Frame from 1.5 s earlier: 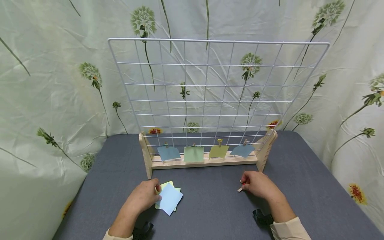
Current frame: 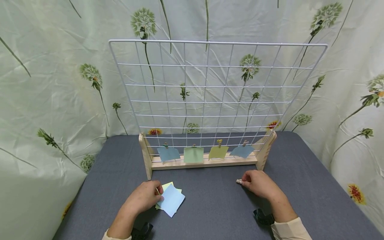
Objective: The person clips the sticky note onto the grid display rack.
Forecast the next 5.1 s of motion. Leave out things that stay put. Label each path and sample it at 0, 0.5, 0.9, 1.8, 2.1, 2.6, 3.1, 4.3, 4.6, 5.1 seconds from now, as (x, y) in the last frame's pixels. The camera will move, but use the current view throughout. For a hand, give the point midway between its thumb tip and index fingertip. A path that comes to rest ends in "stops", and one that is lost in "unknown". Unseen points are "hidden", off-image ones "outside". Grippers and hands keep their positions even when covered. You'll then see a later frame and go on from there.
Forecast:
blue sticky note: (172, 201) (170, 199) (169, 197) (172, 180) (172, 170) (171, 162) (169, 154) (162, 142) (162, 140) (162, 138)
wooden clip with red heart: (240, 181) (239, 182) (240, 183) (238, 181) (236, 179) (230, 172) (220, 164) (187, 139) (178, 135) (169, 128)
left hand: (159, 198) (157, 196) (157, 194) (158, 183) (158, 175) (158, 168) (156, 160) (149, 148) (150, 146) (151, 145)
right hand: (242, 185) (242, 184) (241, 183) (239, 181) (236, 179) (232, 174) (221, 165) (188, 140) (180, 135) (169, 129)

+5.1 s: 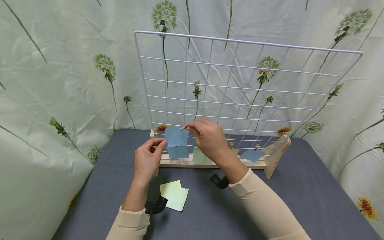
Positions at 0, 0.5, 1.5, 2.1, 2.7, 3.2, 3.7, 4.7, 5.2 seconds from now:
wooden clip with red heart: (184, 127) (181, 126) (177, 125) stops
left hand: (163, 142) (162, 141) (162, 140) (163, 141) (161, 141) (164, 143) (169, 147) (174, 157) (175, 162)
right hand: (185, 128) (181, 126) (176, 127) (175, 126) (176, 125) (182, 130) (187, 135) (211, 151) (226, 158)

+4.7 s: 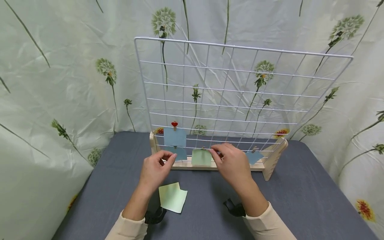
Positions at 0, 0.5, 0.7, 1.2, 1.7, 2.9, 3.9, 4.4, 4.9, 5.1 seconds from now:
left hand: (173, 158) (174, 163) (172, 165) (171, 174) (170, 181) (169, 196) stops
right hand: (209, 152) (224, 159) (230, 161) (243, 169) (250, 175) (257, 187) (251, 189) stops

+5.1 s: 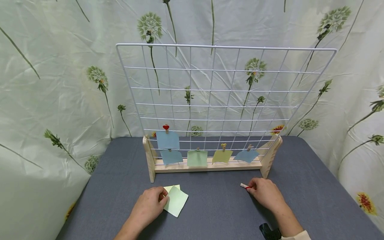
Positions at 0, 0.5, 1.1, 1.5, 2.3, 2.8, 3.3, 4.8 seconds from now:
green sticky note: (176, 201) (178, 199) (179, 196) (180, 194) (183, 186) (183, 184) (185, 180) (188, 170)
wooden clip with red heart: (245, 187) (244, 183) (243, 182) (243, 181) (241, 177) (242, 175) (242, 175) (236, 166)
left hand: (165, 200) (166, 198) (168, 197) (169, 195) (172, 188) (172, 185) (174, 182) (178, 172)
right hand: (248, 191) (246, 188) (245, 186) (245, 185) (243, 179) (244, 176) (244, 176) (239, 168)

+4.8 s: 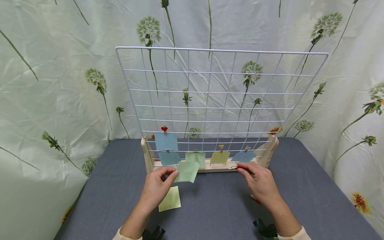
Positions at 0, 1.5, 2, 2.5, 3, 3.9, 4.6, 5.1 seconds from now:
green sticky note: (187, 171) (193, 158) (194, 155) (195, 153) (196, 148) (195, 144) stops
wooden clip with red heart: (234, 167) (221, 153) (216, 148) (211, 144) (206, 137) (199, 134) (197, 133) (197, 132)
left hand: (176, 173) (181, 161) (183, 157) (184, 155) (185, 150) (185, 147) stops
right hand: (237, 168) (224, 154) (219, 149) (213, 146) (206, 138) (200, 134) (198, 134) (196, 134)

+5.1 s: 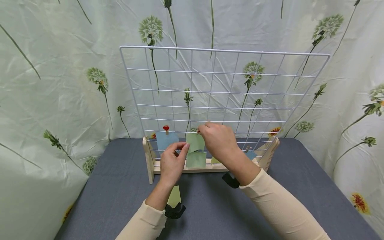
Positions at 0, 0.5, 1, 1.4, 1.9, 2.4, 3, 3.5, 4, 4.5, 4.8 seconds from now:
left hand: (186, 145) (185, 149) (184, 154) (184, 156) (185, 158) (184, 161) (180, 166) (178, 169) (176, 174) (172, 178) (170, 181)
right hand: (198, 134) (200, 132) (203, 133) (207, 140) (212, 146) (217, 152) (224, 159) (229, 164) (238, 170) (247, 180) (251, 185)

